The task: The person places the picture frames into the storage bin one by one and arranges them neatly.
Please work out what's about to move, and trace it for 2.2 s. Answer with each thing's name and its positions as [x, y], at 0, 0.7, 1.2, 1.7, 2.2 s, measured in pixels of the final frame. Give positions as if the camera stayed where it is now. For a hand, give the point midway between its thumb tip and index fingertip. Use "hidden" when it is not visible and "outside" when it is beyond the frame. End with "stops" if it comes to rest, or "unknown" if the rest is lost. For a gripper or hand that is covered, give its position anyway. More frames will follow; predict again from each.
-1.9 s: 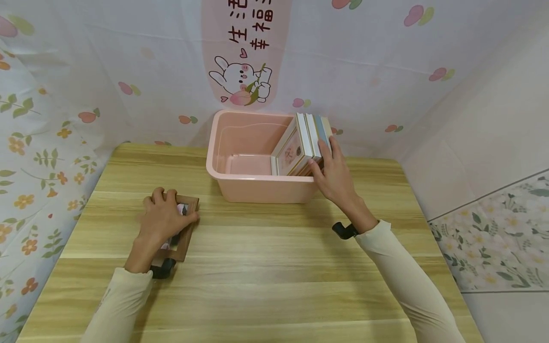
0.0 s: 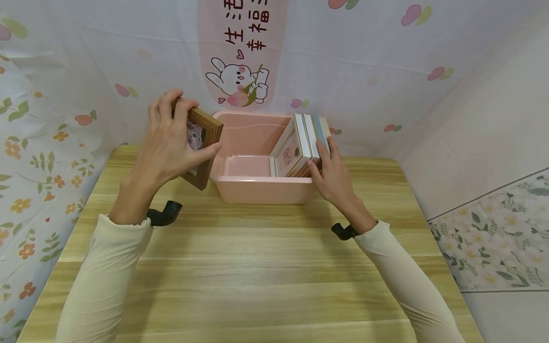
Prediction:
brown wooden picture frame: [198, 146] [212, 131] [226, 122] [240, 121] [253, 126]
left hand: [208, 126] [222, 111] [236, 105] [251, 105] [264, 112]

